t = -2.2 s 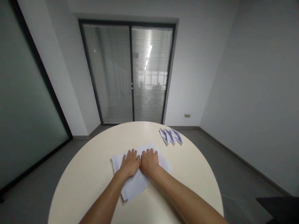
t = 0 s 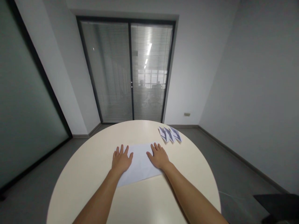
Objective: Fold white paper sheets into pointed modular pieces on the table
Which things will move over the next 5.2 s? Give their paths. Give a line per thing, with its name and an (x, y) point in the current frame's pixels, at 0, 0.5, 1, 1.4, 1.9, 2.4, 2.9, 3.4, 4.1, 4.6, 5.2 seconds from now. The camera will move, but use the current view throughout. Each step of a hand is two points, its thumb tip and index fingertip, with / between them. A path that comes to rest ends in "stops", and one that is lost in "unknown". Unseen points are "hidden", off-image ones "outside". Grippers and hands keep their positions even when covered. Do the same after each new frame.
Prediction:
white paper sheet: (140, 162) (139, 159) (141, 156) (141, 156) (139, 158) (140, 158) (140, 146) (143, 154) (143, 160) (144, 160) (140, 161)
left hand: (132, 154)/(127, 147) (128, 152)/(124, 145) (133, 156)/(131, 151) (132, 159)/(133, 148) (130, 156)/(133, 148) (128, 150)/(131, 150) (126, 149)/(131, 146) (135, 161)/(138, 161) (144, 166)/(140, 152) (141, 164)/(139, 153) (131, 156)/(125, 149)
right hand: (147, 152)/(152, 145) (136, 160)/(143, 148) (148, 152)/(150, 147) (147, 156)/(148, 148) (147, 155)/(146, 151) (153, 155)/(151, 149) (159, 139)/(153, 141) (157, 147)/(156, 143) (150, 150)/(148, 146) (149, 154)/(151, 147) (145, 157)/(148, 148)

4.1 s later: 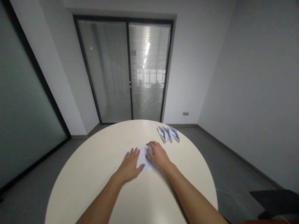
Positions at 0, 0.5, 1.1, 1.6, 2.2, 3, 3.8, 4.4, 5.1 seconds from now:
white paper sheet: (142, 159) (143, 159) (139, 160) (141, 157) (141, 156) (139, 150) (139, 143) (141, 155) (142, 155)
left hand: (143, 165)/(140, 151) (140, 163)/(138, 152) (130, 156)/(124, 149) (139, 160)/(136, 151) (144, 170)/(145, 157) (134, 151)/(134, 156) (127, 143)/(129, 143) (138, 159)/(142, 154) (139, 160)/(139, 153)
right hand: (149, 150)/(147, 145) (148, 153)/(150, 146) (144, 156)/(147, 148) (147, 154)/(148, 147) (149, 153)/(150, 146) (150, 155)/(150, 155) (149, 145)/(149, 145) (152, 146)/(151, 141) (147, 154)/(148, 147)

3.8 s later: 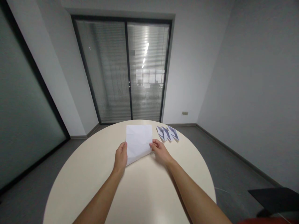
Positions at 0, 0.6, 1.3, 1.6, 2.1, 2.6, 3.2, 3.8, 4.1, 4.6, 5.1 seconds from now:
white paper sheet: (139, 142) (141, 154) (142, 154) (142, 152) (140, 151) (139, 149) (139, 150) (139, 149) stops
left hand: (127, 142)/(129, 143) (139, 158)/(142, 154) (139, 159)/(140, 152) (141, 159)/(139, 151) (134, 157)/(132, 150) (139, 159)/(141, 154) (138, 161)/(140, 158) (137, 158)/(139, 158) (137, 157)/(138, 158) (136, 158)/(139, 150) (139, 158)/(142, 154)
right hand: (150, 144)/(149, 144) (152, 145)/(152, 140) (148, 153)/(148, 146) (143, 159)/(140, 150) (144, 158)/(142, 150) (143, 163)/(142, 152) (148, 163)/(147, 160) (149, 153)/(149, 156) (150, 150)/(147, 146) (151, 152)/(145, 145) (146, 154)/(142, 152)

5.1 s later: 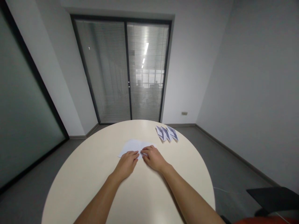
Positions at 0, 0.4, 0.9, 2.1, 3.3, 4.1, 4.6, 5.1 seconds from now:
left hand: (137, 159)/(141, 155) (141, 161)/(144, 159) (140, 164)/(144, 158) (142, 161)/(142, 155) (139, 162)/(139, 162) (134, 153)/(134, 144) (135, 158)/(136, 147) (135, 158)/(137, 153)
right hand: (144, 155)/(140, 153) (142, 158)/(141, 151) (145, 156)/(146, 148) (144, 157)/(143, 150) (146, 155)/(143, 151) (142, 160)/(142, 161) (143, 161)/(140, 152) (142, 164)/(139, 160)

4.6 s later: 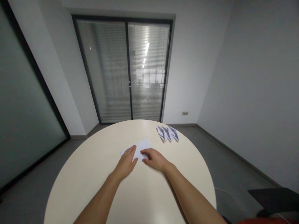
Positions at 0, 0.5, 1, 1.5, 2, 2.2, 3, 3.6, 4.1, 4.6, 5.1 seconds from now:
white paper sheet: (139, 151) (139, 151) (140, 154) (141, 156) (144, 159) (145, 162) (140, 165) (141, 160) stops
left hand: (136, 158)/(137, 147) (137, 158)/(138, 152) (139, 163)/(141, 155) (137, 158)/(140, 155) (137, 161)/(143, 158) (138, 160)/(143, 159) (139, 162)/(143, 157) (141, 165)/(142, 157) (142, 165)/(142, 157) (141, 160)/(142, 161) (136, 155)/(136, 158)
right hand: (144, 160)/(141, 152) (144, 163)/(140, 160) (143, 162)/(139, 157) (144, 159)/(142, 155) (148, 155)/(145, 151) (148, 156)/(145, 154) (146, 161)/(142, 155) (145, 167)/(143, 156) (146, 166)/(143, 157) (146, 163)/(144, 160) (149, 153)/(147, 153)

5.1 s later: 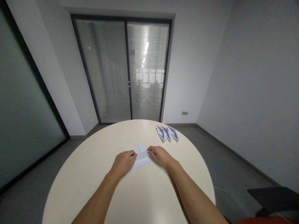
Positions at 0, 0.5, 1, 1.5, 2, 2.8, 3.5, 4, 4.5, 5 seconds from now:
white paper sheet: (141, 159) (141, 157) (141, 156) (142, 154) stops
left hand: (136, 154)/(136, 157) (132, 157)/(135, 153) (130, 156)/(135, 153) (140, 159)/(142, 154) (141, 159)/(138, 151) (138, 158)/(133, 150) (139, 158)/(134, 150) (139, 158)/(134, 149) (131, 156)/(123, 150) (143, 158)/(141, 150)
right hand: (149, 152)/(147, 152) (154, 151)/(148, 145) (155, 149)/(150, 143) (152, 148)/(148, 144) (143, 155)/(145, 147) (142, 157)/(141, 149) (142, 158)/(142, 153) (142, 156)/(142, 151) (140, 160)/(141, 151) (142, 158)/(142, 149)

